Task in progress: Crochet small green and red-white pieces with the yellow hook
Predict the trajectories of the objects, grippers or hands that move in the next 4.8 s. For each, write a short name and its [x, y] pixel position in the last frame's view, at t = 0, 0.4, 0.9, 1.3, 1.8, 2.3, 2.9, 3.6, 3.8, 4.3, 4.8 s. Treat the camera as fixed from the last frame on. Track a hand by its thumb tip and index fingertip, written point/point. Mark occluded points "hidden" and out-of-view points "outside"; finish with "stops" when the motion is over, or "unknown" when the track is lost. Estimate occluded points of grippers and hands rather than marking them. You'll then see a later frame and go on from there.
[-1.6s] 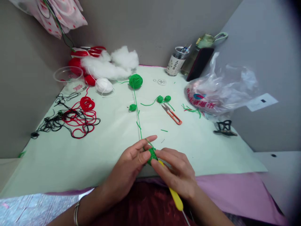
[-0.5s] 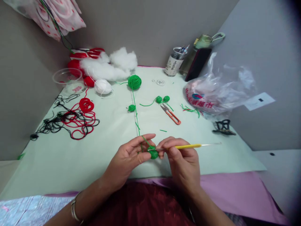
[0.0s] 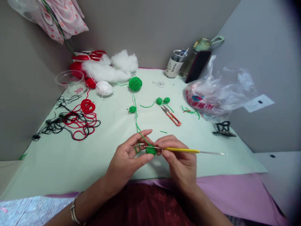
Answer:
yellow-handled crochet hook: [182, 150] [187, 137] [206, 109] [200, 115] [200, 134] [208, 145] [192, 134] [198, 146] [202, 148] [206, 145] [216, 172]
small green crochet piece: [151, 151] [154, 146] [151, 120] [152, 124] [159, 135] [165, 144] [163, 144] [162, 148] [163, 147] [162, 147] [163, 149]
left hand: [157, 153]/[152, 132] [155, 142]/[158, 130] [153, 111]/[157, 110] [154, 116]/[158, 114] [165, 137]/[164, 116] [176, 151]/[169, 118] [161, 132]/[165, 124] [166, 150]/[156, 116] [166, 148]/[156, 116] [163, 145]/[157, 119] [163, 145]/[160, 125]
right hand: [162, 149]/[159, 148] [166, 134]/[163, 134] [189, 107]/[178, 107] [181, 113]/[172, 112] [177, 132]/[170, 131] [186, 142]/[179, 140] [180, 133]/[173, 133] [179, 142]/[172, 142] [183, 144]/[176, 143] [190, 142]/[180, 142] [186, 158]/[178, 153]

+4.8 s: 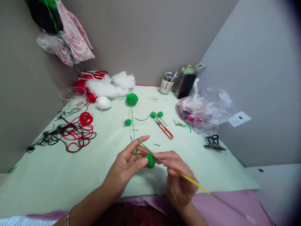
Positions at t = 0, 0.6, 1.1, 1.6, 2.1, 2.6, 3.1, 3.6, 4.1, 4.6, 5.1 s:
yellow-handled crochet hook: [192, 181] [181, 184] [174, 197] [185, 189] [193, 168] [191, 163] [189, 169] [188, 176] [189, 182] [181, 173] [182, 171]
small green crochet piece: [150, 161] [146, 160] [150, 161] [144, 161] [139, 157] [146, 165] [147, 165] [148, 165] [152, 169] [148, 168] [149, 162]
left hand: [150, 156]/[149, 137] [151, 157]/[148, 141] [153, 160]/[149, 139] [146, 152]/[152, 141] [143, 152]/[147, 141] [146, 156]/[150, 147] [147, 156]/[148, 154] [148, 157]/[148, 155] [155, 160]/[158, 156] [151, 155]/[154, 139] [155, 157]/[151, 136]
right hand: [169, 168]/[162, 164] [158, 168]/[153, 163] [153, 170]/[152, 163] [162, 172]/[157, 167] [178, 164]/[171, 161] [174, 156]/[168, 154] [171, 162]/[164, 160] [166, 165]/[159, 163] [166, 162]/[162, 157] [159, 166]/[153, 161] [160, 161]/[155, 160]

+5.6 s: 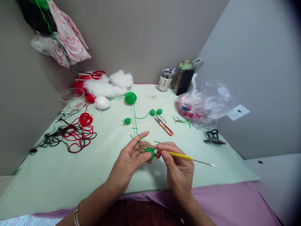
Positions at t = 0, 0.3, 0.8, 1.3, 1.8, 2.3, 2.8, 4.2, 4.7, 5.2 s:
yellow-handled crochet hook: [178, 156] [181, 157] [187, 153] [184, 155] [185, 158] [180, 159] [178, 164] [175, 169] [176, 172] [177, 154]
small green crochet piece: [150, 154] [150, 158] [146, 156] [147, 157] [147, 158] [148, 161] [149, 156] [148, 163] [149, 161] [142, 164]
left hand: [153, 151]/[149, 132] [153, 150]/[154, 141] [147, 148]/[149, 147] [149, 150]/[149, 149] [151, 151]/[150, 150] [151, 151]/[148, 133] [154, 158]/[148, 135] [152, 152]/[152, 138] [153, 152]/[149, 136] [147, 152]/[148, 136]
right hand: [161, 149]/[156, 149] [162, 148]/[157, 148] [173, 147]/[167, 145] [168, 149]/[162, 148] [167, 151]/[161, 150] [164, 154]/[159, 154] [157, 157]/[151, 152] [157, 157]/[150, 153] [156, 158]/[150, 153] [166, 150]/[158, 150]

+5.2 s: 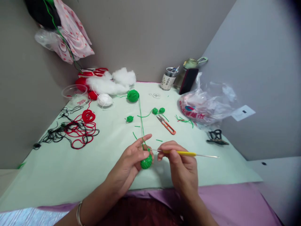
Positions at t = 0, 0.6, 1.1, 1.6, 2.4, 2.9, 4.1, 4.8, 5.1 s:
yellow-handled crochet hook: [182, 153] [190, 156] [177, 154] [184, 153] [184, 154] [186, 159] [184, 162] stops
left hand: [152, 150]/[152, 135] [154, 149]/[153, 136] [158, 152]/[154, 136] [154, 151]/[154, 136] [154, 151]/[153, 139] [154, 152]/[153, 141] [153, 151]/[152, 139] stops
right hand: [171, 149]/[162, 149] [173, 151]/[165, 150] [164, 149]/[156, 150] [169, 149]/[165, 150] [169, 148]/[162, 147] [168, 153]/[161, 153] [164, 156]/[158, 155] stops

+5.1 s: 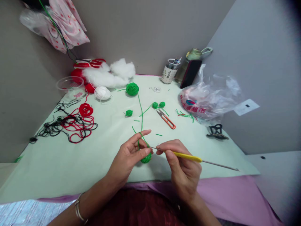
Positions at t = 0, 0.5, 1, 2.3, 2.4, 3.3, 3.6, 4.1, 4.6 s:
yellow-handled crochet hook: [186, 156] [182, 157] [184, 148] [188, 159] [188, 159] [183, 172] [185, 165] [187, 163] [181, 157]
left hand: [154, 147]/[151, 131] [154, 148]/[143, 123] [154, 147]/[146, 126] [154, 150]/[146, 127] [155, 150]/[146, 128] stops
right hand: [166, 151]/[159, 150] [163, 153]/[156, 152] [169, 143]/[162, 144] [167, 151]/[160, 152] [167, 151]/[161, 152] [162, 156]/[155, 155] [164, 155]/[157, 154] [167, 155]/[159, 154] [163, 150]/[156, 151]

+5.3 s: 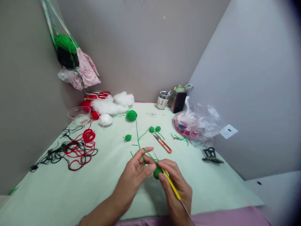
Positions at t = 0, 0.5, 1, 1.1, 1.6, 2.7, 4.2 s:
yellow-handled crochet hook: [172, 186] [181, 179] [177, 184] [177, 183] [183, 184] [172, 170] [189, 176]
small green crochet piece: [158, 173] [168, 188] [162, 196] [161, 196] [161, 182] [148, 170] [145, 175]
left hand: [158, 161]/[155, 149] [127, 144]/[133, 147] [102, 132]/[101, 127] [107, 132]/[107, 127] [85, 131]/[123, 128] [152, 166]/[149, 147] [154, 165]/[154, 154]
right hand: [159, 172]/[156, 165] [170, 177]/[168, 178] [162, 191]/[161, 187] [160, 190]/[158, 186] [166, 177]/[163, 175] [159, 165]/[154, 162] [168, 170]/[162, 168]

